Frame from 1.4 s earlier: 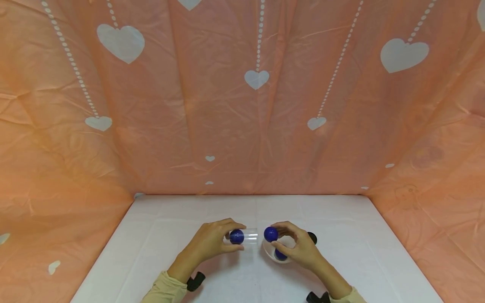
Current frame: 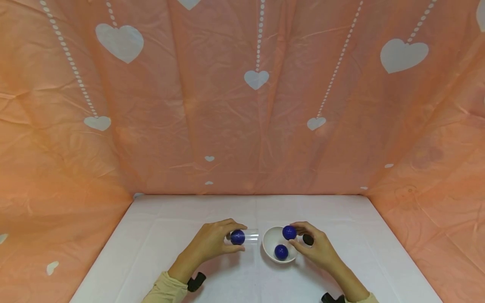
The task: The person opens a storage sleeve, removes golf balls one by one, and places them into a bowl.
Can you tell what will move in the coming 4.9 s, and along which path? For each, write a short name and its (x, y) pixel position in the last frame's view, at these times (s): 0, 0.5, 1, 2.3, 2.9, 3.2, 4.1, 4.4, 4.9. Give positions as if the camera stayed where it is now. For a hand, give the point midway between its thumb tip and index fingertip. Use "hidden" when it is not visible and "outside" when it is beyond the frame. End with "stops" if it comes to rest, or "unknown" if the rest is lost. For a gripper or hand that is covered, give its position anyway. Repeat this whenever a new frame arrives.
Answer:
blue golf ball: (289, 232) (290, 234) (289, 235) (285, 245) stops
right hand: (287, 234) (289, 236) (288, 237) (277, 234) (269, 235) (266, 236) (261, 237) stops

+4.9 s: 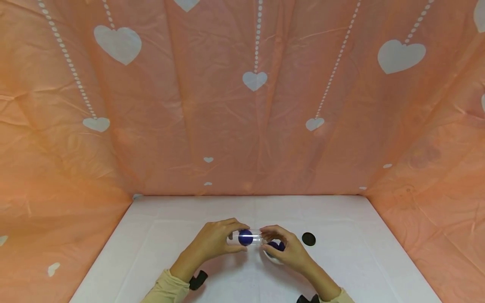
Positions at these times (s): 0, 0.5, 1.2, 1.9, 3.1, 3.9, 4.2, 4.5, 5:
clear plastic tube: (247, 237) (247, 237) (246, 238) (245, 237) (243, 237) (241, 238) (239, 237) (236, 237) (231, 235)
blue golf ball: (246, 237) (258, 237) (260, 238) (262, 238) (276, 234) (278, 235) (276, 240) stops
left hand: (244, 240) (244, 240) (243, 240) (243, 240) (241, 242) (239, 241) (238, 240) (235, 238) (231, 237)
right hand: (259, 239) (258, 239) (257, 239) (259, 240) (274, 236) (275, 237) (277, 235) (282, 232) (289, 229)

